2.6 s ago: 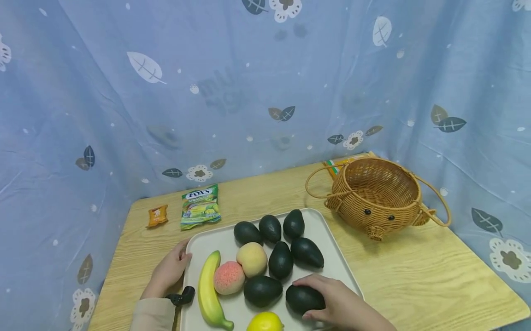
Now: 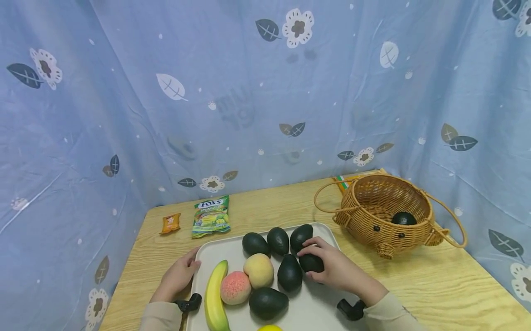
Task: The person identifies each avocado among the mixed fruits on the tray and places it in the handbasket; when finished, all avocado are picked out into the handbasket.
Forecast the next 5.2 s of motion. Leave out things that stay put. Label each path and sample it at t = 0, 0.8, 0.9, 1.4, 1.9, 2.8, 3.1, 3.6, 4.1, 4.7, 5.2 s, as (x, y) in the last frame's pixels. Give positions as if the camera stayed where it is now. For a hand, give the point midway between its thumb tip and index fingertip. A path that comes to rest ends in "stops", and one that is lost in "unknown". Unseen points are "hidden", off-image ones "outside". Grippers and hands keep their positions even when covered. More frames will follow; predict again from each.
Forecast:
dark green avocado: (311, 260) (364, 198) (370, 197) (383, 207) (396, 218) stops
dark green avocado: (290, 273) (290, 273) (290, 273) (290, 273) (290, 273) (294, 272) (300, 259) (343, 215) (377, 198) hidden hidden
right hand: (305, 267) (359, 197) (365, 194) (368, 194) (293, 247) (286, 281) (291, 262) (332, 214) (367, 194) (375, 190) (307, 243)

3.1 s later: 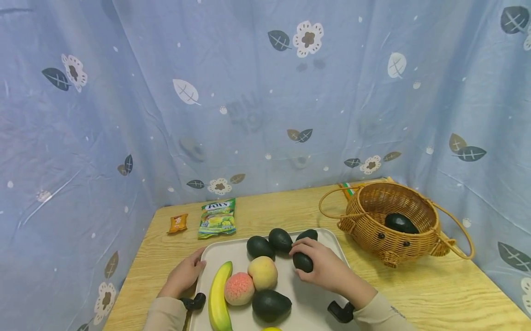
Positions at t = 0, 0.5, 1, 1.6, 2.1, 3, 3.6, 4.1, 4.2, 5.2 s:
dark green avocado: (304, 262) (347, 220) (382, 204) hidden hidden (376, 220) (376, 220) (376, 220) (376, 220) hidden
dark green avocado: (271, 305) (271, 305) (271, 305) (271, 305) (271, 305) (271, 305) (270, 307) (276, 310) (277, 311) (380, 206)
right hand: (294, 264) (337, 218) (372, 200) (380, 197) (311, 246) (270, 324) (271, 318) (271, 319) (272, 316) (377, 204)

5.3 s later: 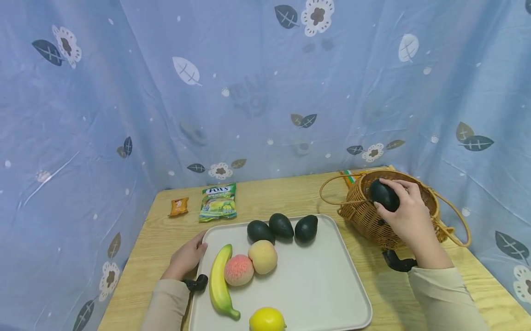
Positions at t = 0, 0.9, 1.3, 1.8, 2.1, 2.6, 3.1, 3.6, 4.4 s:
dark green avocado: (384, 195) (375, 205) (375, 205) (375, 205) (375, 205) hidden hidden hidden hidden
dark green avocado: (305, 229) (305, 229) (304, 229) (307, 227) (312, 213) (370, 178) (383, 186) (374, 196) (374, 196)
right hand: (382, 193) (315, 216) (300, 229) (303, 229) (308, 214) (367, 176) (384, 180) (355, 184) (280, 230)

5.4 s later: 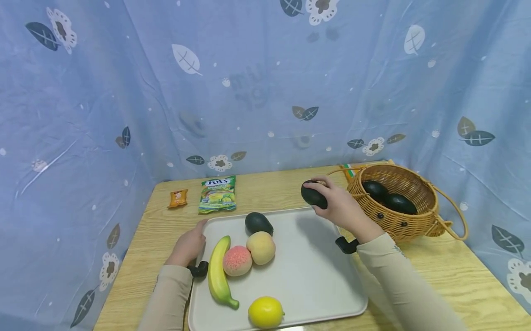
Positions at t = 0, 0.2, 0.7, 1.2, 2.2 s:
dark green avocado: (314, 195) (337, 178) (379, 173) (382, 183) (387, 204)
right hand: (311, 196) (335, 178) (379, 169) (343, 183) (249, 223)

